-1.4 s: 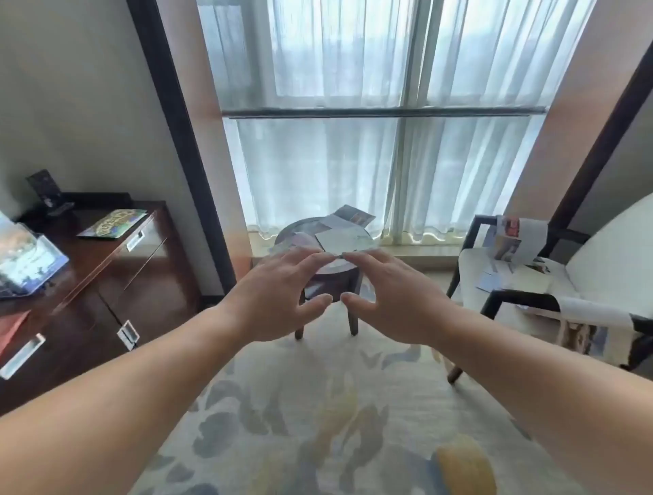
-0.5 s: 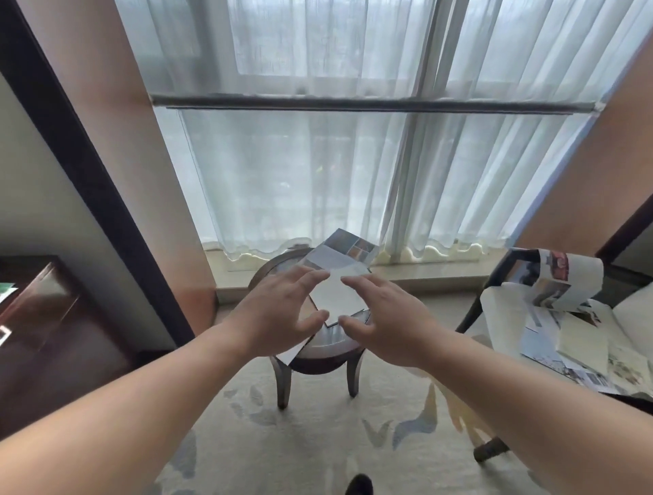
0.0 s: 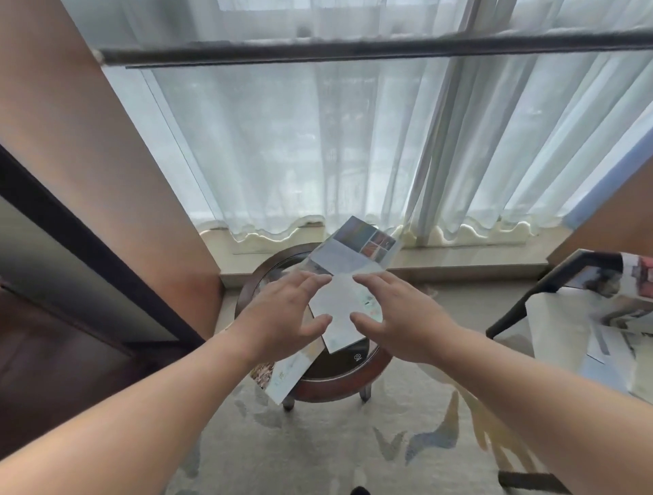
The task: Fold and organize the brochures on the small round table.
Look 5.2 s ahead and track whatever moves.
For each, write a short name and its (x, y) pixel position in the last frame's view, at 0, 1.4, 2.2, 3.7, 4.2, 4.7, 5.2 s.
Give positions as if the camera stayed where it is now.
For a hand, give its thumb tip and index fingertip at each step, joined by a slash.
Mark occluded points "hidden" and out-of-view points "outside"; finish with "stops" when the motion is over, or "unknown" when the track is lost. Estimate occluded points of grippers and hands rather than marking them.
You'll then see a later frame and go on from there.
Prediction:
pale blue illustrated booklet: (343, 309) (343, 309) (359, 300) (367, 305) stops
left hand: (331, 311)/(332, 270) (368, 286)/(358, 268) (356, 310)/(344, 295) (347, 313)/(343, 301) (378, 303)/(369, 286) (374, 349)/(367, 325) (313, 287)/(307, 275)
right hand: (348, 310)/(351, 268) (379, 274)/(375, 260) (353, 296)/(359, 292) (379, 328)/(376, 296) (379, 329)/(375, 289) (377, 329)/(379, 286) (371, 327)/(372, 291)

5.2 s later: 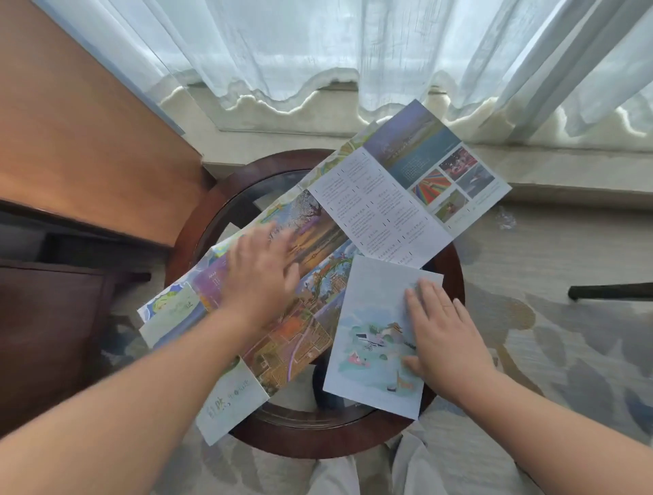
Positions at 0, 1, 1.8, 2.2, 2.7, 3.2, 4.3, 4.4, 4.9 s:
landscape photo fold-out brochure: (318, 255) (307, 257) (269, 247) (190, 174) hidden hidden hidden hidden hidden
left hand: (293, 263)/(286, 232) (263, 233)/(255, 230) (258, 180)/(249, 187) (247, 92)/(271, 82) (230, 16)/(280, 2) outside outside unknown
right hand: (394, 350)/(409, 279) (354, 351)/(365, 296) (326, 349)/(348, 273) (192, 385)/(268, 187) (310, 340)/(320, 64) (503, 109)/(388, 108) outside outside unknown

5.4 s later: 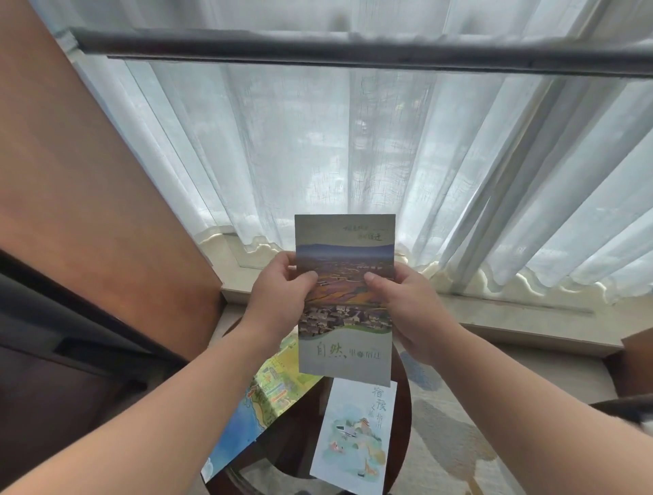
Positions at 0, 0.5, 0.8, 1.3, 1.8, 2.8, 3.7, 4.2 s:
landscape photo fold-out brochure: (345, 298) (343, 296) (349, 312) (372, 393) (359, 430) (356, 425) stops
blue and green illustrated map: (267, 393) (267, 393) (267, 393) (267, 393) (267, 393) (267, 393) (286, 355) (271, 343)
left hand: (311, 269)/(315, 258) (318, 284)/(328, 266) (319, 292)/(322, 279) (350, 364)/(349, 355) (340, 407)/(338, 389) (364, 470)/(362, 426) (255, 364)/(242, 359) (272, 342)/(272, 351)
right hand: (365, 274)/(359, 270) (366, 276)/(377, 259) (373, 291)/(363, 289) (398, 373)/(397, 367) (369, 421)/(390, 394) (374, 437)/(380, 381) (298, 422)/(305, 378) (272, 406)/(294, 357)

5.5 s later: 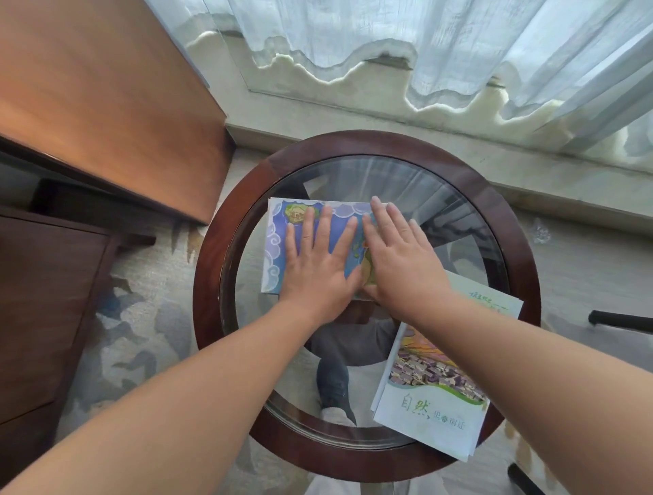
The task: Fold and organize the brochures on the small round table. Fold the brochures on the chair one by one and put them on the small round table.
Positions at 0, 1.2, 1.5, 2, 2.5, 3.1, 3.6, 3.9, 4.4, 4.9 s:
left hand: (363, 262)/(352, 216) (327, 248)/(295, 195) (348, 267)/(329, 215) (412, 284)/(409, 235) outside outside outside outside outside outside
right hand: (354, 279)/(368, 209) (366, 291)/(370, 207) (364, 292)/(371, 207) (424, 297)/(444, 249) outside unknown

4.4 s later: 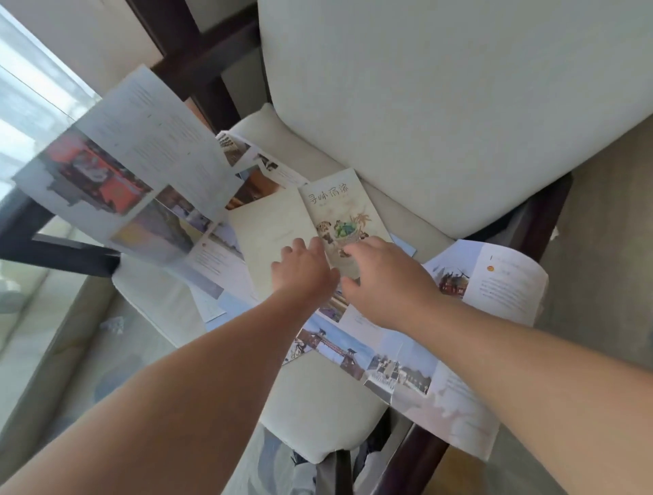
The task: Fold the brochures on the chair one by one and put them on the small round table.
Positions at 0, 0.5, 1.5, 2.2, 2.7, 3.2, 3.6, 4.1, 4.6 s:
cream food guide booklet: (309, 230) (304, 238) outside outside outside outside outside outside outside
left hand: (333, 265)/(315, 244) (319, 259)/(288, 224) outside outside outside outside outside outside outside
right hand: (345, 268)/(346, 242) (347, 268)/(346, 253) outside outside outside outside outside outside outside

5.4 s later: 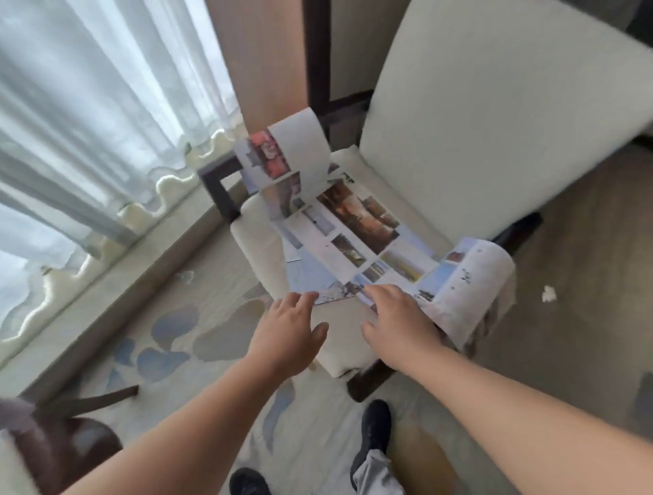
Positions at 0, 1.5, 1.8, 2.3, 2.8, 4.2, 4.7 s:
white and lavender fold-out brochure: (464, 288) (477, 277) (481, 277) (462, 257) (454, 265) (466, 237) (510, 184)
left hand: (326, 319)/(315, 288) (459, 298)/(441, 286) (449, 284)/(440, 289) (408, 246)/(411, 254) (407, 259)/(408, 268) (400, 237)/(408, 243) (446, 193)/(458, 185)
right hand: (363, 315)/(364, 283) (461, 288)/(465, 292) (461, 289)/(467, 291) (456, 273)/(491, 280) (449, 279)/(468, 294) (508, 233)/(501, 234) (528, 111)/(521, 88)

